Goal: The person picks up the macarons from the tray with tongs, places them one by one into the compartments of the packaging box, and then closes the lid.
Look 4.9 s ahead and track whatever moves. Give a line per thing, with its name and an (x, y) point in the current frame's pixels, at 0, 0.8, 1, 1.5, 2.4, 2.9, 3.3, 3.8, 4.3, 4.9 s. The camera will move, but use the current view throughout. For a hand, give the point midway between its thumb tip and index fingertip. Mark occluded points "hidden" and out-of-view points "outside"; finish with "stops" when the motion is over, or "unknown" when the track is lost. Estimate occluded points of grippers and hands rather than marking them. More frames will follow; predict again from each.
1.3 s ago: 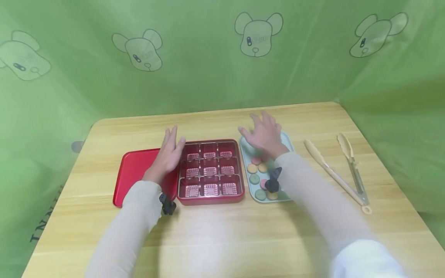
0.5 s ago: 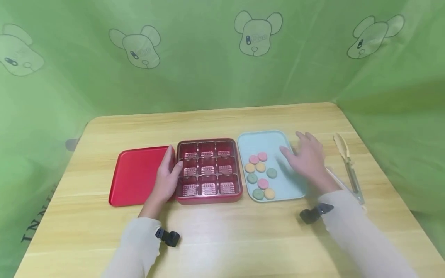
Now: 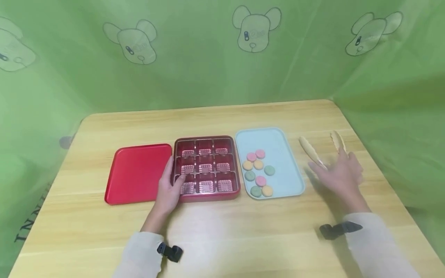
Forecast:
cream and metal tongs: (334, 158) (333, 162) (332, 161) (330, 161) (329, 161) (320, 160) (310, 164) (298, 173) (295, 175) (293, 176)
right hand: (332, 151) (344, 164) (342, 164) (342, 165) (344, 164) (339, 169) (331, 176) (322, 183) (318, 183) (316, 184)

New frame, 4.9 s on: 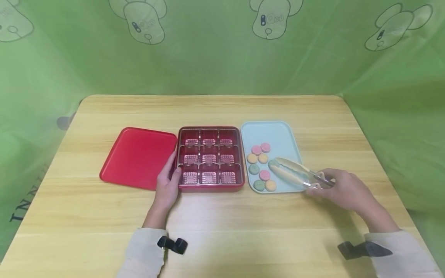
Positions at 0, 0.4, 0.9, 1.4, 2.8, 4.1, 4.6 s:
cream and metal tongs: (309, 179) (309, 178) (309, 175) (303, 174) (268, 178) (288, 175) (291, 177)
green macaron: (273, 164) (274, 164) (270, 160) (261, 160) (230, 173) (230, 177) (230, 177)
right hand: (321, 183) (322, 183) (320, 178) (313, 177) (282, 181) (299, 178) (305, 180)

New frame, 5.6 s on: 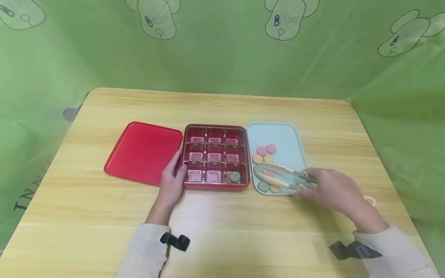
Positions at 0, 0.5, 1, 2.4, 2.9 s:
cream and metal tongs: (293, 179) (293, 179) (294, 178) (279, 169) (266, 171)
green macaron: (259, 170) (259, 169) (260, 168) (240, 158) (227, 163)
right hand: (308, 183) (308, 183) (309, 182) (291, 176) (281, 181)

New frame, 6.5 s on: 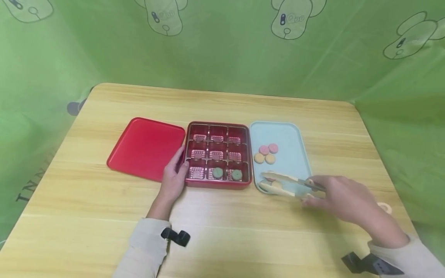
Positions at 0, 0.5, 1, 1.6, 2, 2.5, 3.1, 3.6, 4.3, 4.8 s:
cream and metal tongs: (298, 188) (299, 190) (299, 190) (298, 190) (299, 190) (297, 189) (298, 188) (299, 184) (304, 175) (287, 169)
green macaron: (265, 185) (265, 185) (265, 185) (264, 183) (265, 183) (264, 182) (264, 182) (264, 179) (266, 164) (249, 160)
right hand: (312, 192) (315, 197) (316, 196) (315, 196) (315, 195) (314, 193) (313, 192) (315, 188) (318, 178) (304, 174)

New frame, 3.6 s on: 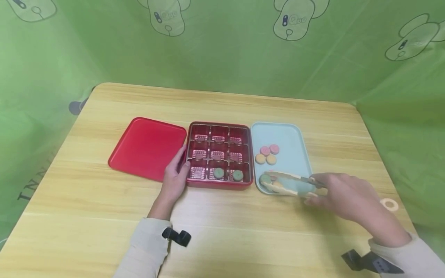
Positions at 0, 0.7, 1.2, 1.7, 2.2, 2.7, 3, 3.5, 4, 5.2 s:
cream and metal tongs: (300, 185) (305, 175) (289, 170) (261, 168) (243, 169) (234, 171) (235, 172) (240, 172) (265, 162) (305, 172)
green macaron: (265, 179) (267, 165) (250, 161) (224, 162) (206, 164) (199, 168) (197, 173) stops
right hand: (316, 189) (319, 179) (305, 174) (280, 176) (260, 175) (251, 175) (251, 175) (255, 176) (280, 170) (318, 174)

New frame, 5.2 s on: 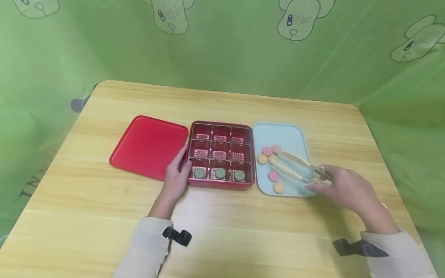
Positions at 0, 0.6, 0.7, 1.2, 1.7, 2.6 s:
cream and metal tongs: (307, 173) (305, 173) (305, 173) (305, 173) (306, 171) (287, 165)
yellow macaron: (273, 160) (273, 160) (273, 160) (273, 160) (272, 157) (251, 149)
right hand: (320, 176) (317, 181) (317, 181) (318, 180) (318, 176) (301, 171)

